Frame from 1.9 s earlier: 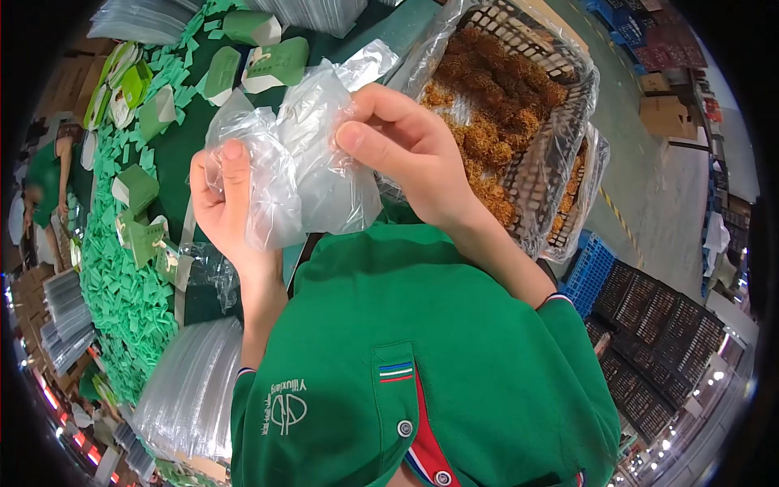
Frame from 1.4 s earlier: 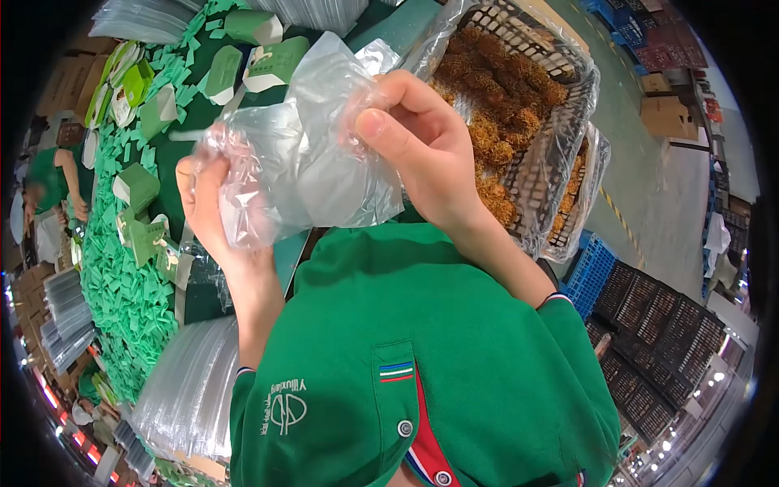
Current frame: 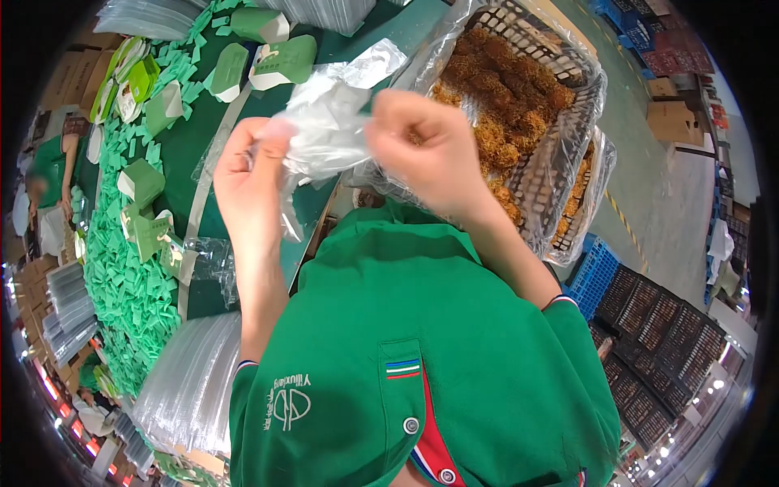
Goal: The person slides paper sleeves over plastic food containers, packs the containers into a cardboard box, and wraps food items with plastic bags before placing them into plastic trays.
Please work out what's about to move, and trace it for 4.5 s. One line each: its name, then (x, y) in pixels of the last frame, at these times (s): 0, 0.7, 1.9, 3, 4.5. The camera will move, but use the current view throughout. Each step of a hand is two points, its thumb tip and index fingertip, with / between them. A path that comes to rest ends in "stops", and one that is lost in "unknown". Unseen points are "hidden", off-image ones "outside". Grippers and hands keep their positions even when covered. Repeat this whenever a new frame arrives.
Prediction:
clear plastic bag: (326, 131) (342, 132) (474, 153) (468, 168) (498, 128)
brown shredded food ball: hidden hidden hidden (465, 176) (485, 155)
clear plastic bag: (287, 209) (284, 186) (280, 195) (270, 221) (465, 212)
left hand: (289, 126)/(293, 133) (383, 150)/(379, 154) (357, 167)/(357, 163) (347, 191)/(344, 184) (473, 118)/(504, 153)
right hand: (372, 142)/(398, 143) (324, 144)/(322, 140) (470, 158)/(469, 154) (465, 170)/(471, 169) (500, 119)/(479, 128)

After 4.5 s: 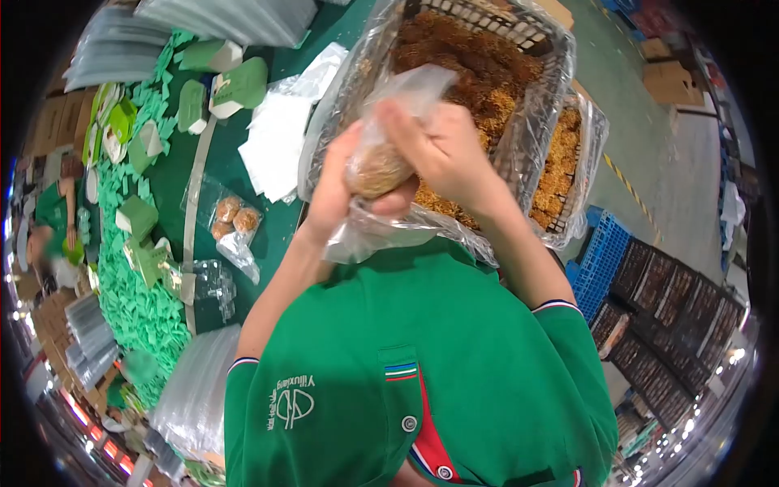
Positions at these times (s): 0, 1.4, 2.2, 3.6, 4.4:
clear plastic bag: (392, 134) (254, 232) (247, 236) hidden hidden
brown shredded food ball: (380, 168) (255, 233) (247, 236) hidden hidden
clear plastic bag: (239, 254) (228, 250) (221, 290) (145, 312) (171, 291)
clear plastic bag: (363, 235) (247, 302) hidden hidden hidden
left hand: (360, 131)/(403, 160) (249, 258)/(231, 254) (224, 291)/(226, 298) (159, 329)/(164, 320) (161, 295)/(166, 289)
right hand: (381, 126)/(378, 137) (224, 248)/(236, 240) (239, 259)/(231, 243) (148, 281)/(144, 270) (174, 251)/(177, 249)

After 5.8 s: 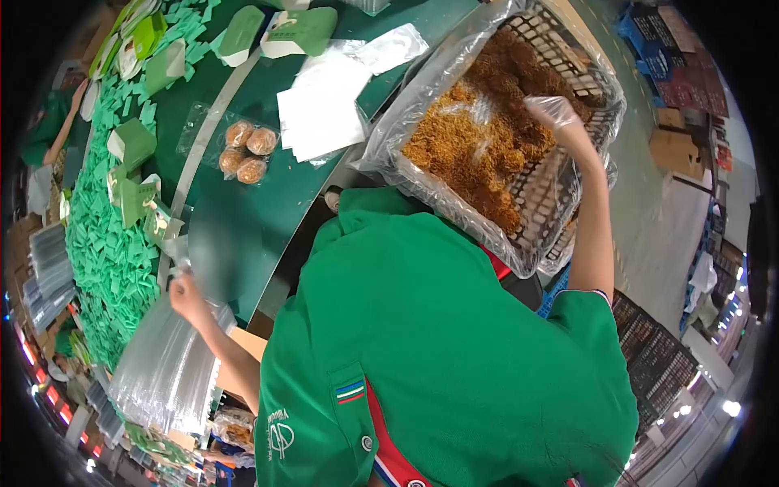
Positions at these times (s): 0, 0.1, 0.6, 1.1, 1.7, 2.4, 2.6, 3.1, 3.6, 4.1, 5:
clear plastic bag: (550, 113) (527, 129) (493, 67) (483, 70) (483, 93) (546, 94) (558, 85) (201, 264) (174, 286) (208, 252) (225, 205)
brown shredded food ball: hidden hidden hidden hidden (481, 95) (546, 94) (559, 86) (206, 273) (184, 298) (209, 255) (225, 205)
clear plastic bag: hidden hidden (281, 229) (270, 221) (245, 252) (245, 239) (218, 248) (255, 300) (240, 319) (193, 307) (230, 227)
clear plastic clamshell tray: (195, 250) (219, 239) (214, 234) (209, 228) stops
left hand: (184, 270)/(190, 277) (211, 260)/(215, 274) (262, 236)/(257, 245) (255, 232)/(248, 228) (241, 272)/(234, 269) (234, 251)/(229, 251) (213, 266)/(206, 259) (205, 276)/(210, 244) (176, 301)/(193, 275) (212, 258)/(186, 245) (243, 252)/(234, 241)
right hand: (528, 105)/(535, 103) (508, 127)/(524, 128) (473, 67)/(498, 54) (467, 65)/(471, 56) (467, 95)/(475, 79) (557, 82)/(551, 78) (576, 73)/(562, 56) (189, 244)/(188, 225) (186, 302)/(157, 275) (186, 224)/(220, 231) (214, 223)/(226, 192)

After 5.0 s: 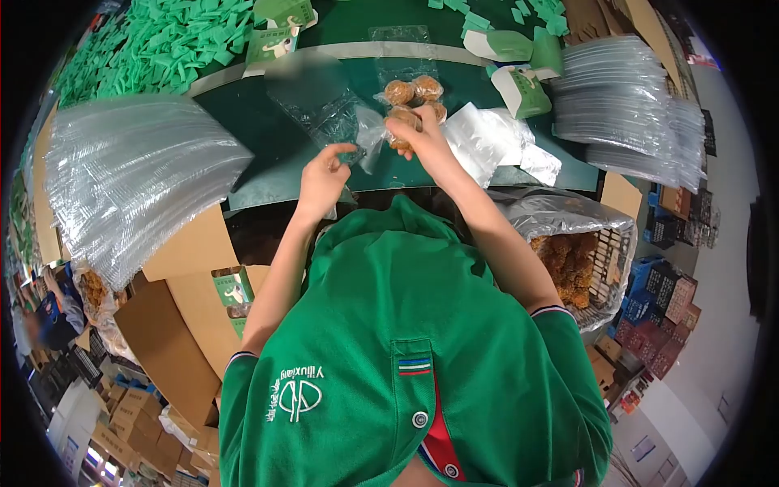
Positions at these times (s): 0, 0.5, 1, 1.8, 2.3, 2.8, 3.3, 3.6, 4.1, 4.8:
clear plastic bag: (402, 125) (373, 118) (351, 117) hidden hidden hidden hidden hidden hidden hidden
brown shredded food ball: (402, 125) (373, 118) (351, 117) hidden hidden hidden hidden hidden hidden hidden
clear plastic bag: (363, 136) (342, 137) (359, 165) (319, 116) (429, 132) (486, 162) (481, 165) (478, 176) (498, 136) (497, 170)
left hand: (348, 165)/(349, 148) (335, 149)/(335, 155) (349, 176)/(345, 172) (289, 146)/(293, 145) (344, 120)/(374, 126) (425, 148)/(428, 157) (427, 165)/(415, 176) (409, 145)/(414, 159) (452, 153)/(449, 159) (469, 154)/(462, 169)
right hand: (386, 125)/(403, 116) (363, 109)/(370, 114) (338, 124)/(359, 104) (358, 89)/(332, 113) (470, 142)/(468, 137) (531, 169)/(519, 164) (529, 165)/(510, 159) (530, 167)/(508, 163) (543, 162)/(526, 158) (519, 181)/(518, 185)

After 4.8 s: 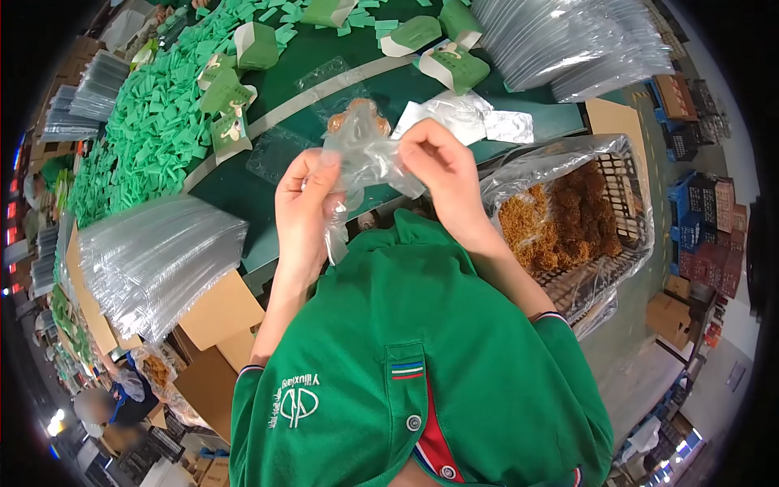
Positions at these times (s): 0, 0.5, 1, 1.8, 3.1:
clear plastic bag: (368, 156) (387, 155) (389, 187) (589, 225) (523, 208)
left hand: (329, 158)/(333, 172) (337, 161)/(344, 181) (400, 172)/(393, 187) (424, 191)/(420, 191) (405, 213)/(402, 210)
right hand: (400, 153)/(404, 156) (438, 139)/(440, 132) (380, 190)/(375, 175) (580, 211)/(579, 214) (518, 209)/(522, 195)

